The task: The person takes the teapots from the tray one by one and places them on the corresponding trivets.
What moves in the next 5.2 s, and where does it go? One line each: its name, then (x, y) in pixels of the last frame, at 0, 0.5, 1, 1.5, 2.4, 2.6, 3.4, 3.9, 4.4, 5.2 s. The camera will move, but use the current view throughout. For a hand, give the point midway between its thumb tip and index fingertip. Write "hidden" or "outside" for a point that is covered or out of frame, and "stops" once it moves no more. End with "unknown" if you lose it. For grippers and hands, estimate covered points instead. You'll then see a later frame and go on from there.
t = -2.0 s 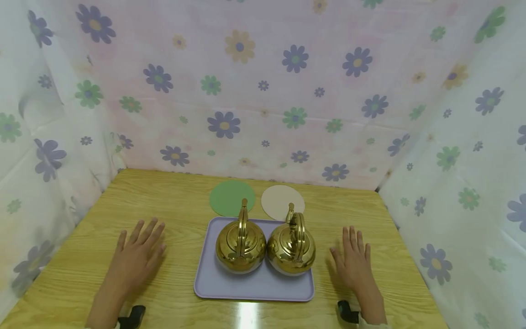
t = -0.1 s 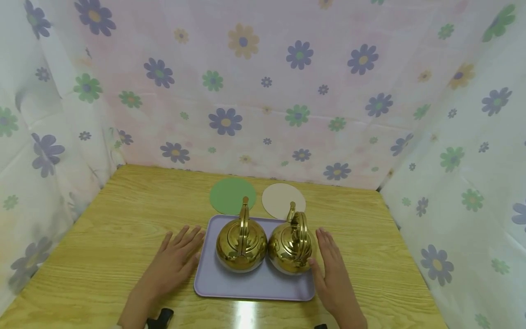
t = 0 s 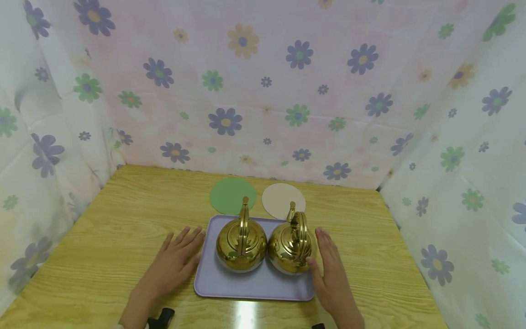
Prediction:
gold metal teapot: (292, 247) (292, 247) (292, 247) (291, 247) (292, 246) (292, 246) (293, 246) (293, 245) (294, 240) (296, 233)
right hand: (307, 242) (297, 239) (296, 235) (296, 233) (293, 234) (293, 234) (296, 232) (296, 231) (296, 226) (297, 219)

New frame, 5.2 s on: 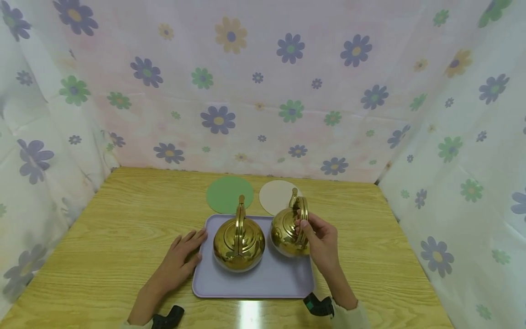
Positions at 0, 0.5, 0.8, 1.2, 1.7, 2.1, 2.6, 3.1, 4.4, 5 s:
gold metal teapot: (293, 231) (292, 229) (292, 226) (291, 225) (289, 221) (288, 218) (287, 216) (286, 215) (284, 208) (283, 205)
right hand: (294, 217) (292, 215) (292, 212) (291, 211) (289, 206) (288, 203) (287, 201) (286, 199) (283, 192) (282, 188)

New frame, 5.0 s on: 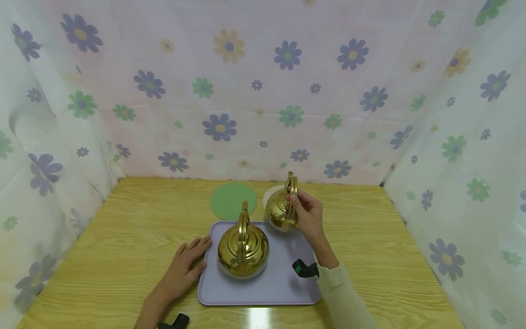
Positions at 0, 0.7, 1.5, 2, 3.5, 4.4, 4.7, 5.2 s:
gold metal teapot: (285, 209) (284, 205) (283, 199) stops
right hand: (285, 192) (283, 188) (281, 183) (282, 180) (292, 188) (273, 210) (264, 217) (250, 226)

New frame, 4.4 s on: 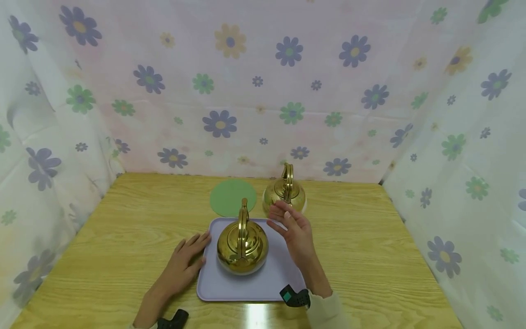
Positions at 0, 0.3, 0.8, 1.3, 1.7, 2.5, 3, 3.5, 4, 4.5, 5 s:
gold metal teapot: (242, 246) (242, 246) (242, 246) (242, 246) (242, 246) (242, 246) (240, 246) (236, 242) (235, 239) (235, 236) (238, 231)
right hand: (273, 207) (264, 214) (250, 223) (240, 224) (235, 221) (232, 224) (229, 224) (228, 221) (227, 217) (228, 214) (233, 208)

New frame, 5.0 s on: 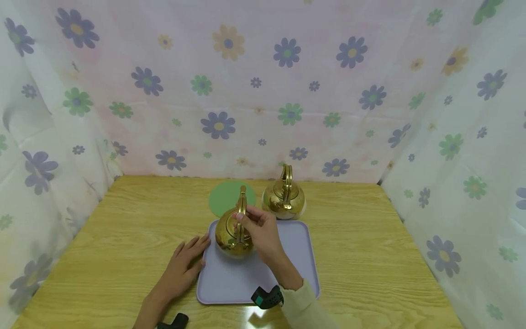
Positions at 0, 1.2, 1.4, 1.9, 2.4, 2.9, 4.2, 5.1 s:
gold metal teapot: (238, 232) (242, 219) (242, 219) (242, 216) (240, 213) (237, 210) (234, 204) (229, 197)
right hand: (232, 210) (235, 199) (235, 198) (235, 194) (232, 190) (228, 187) (225, 179) (218, 175)

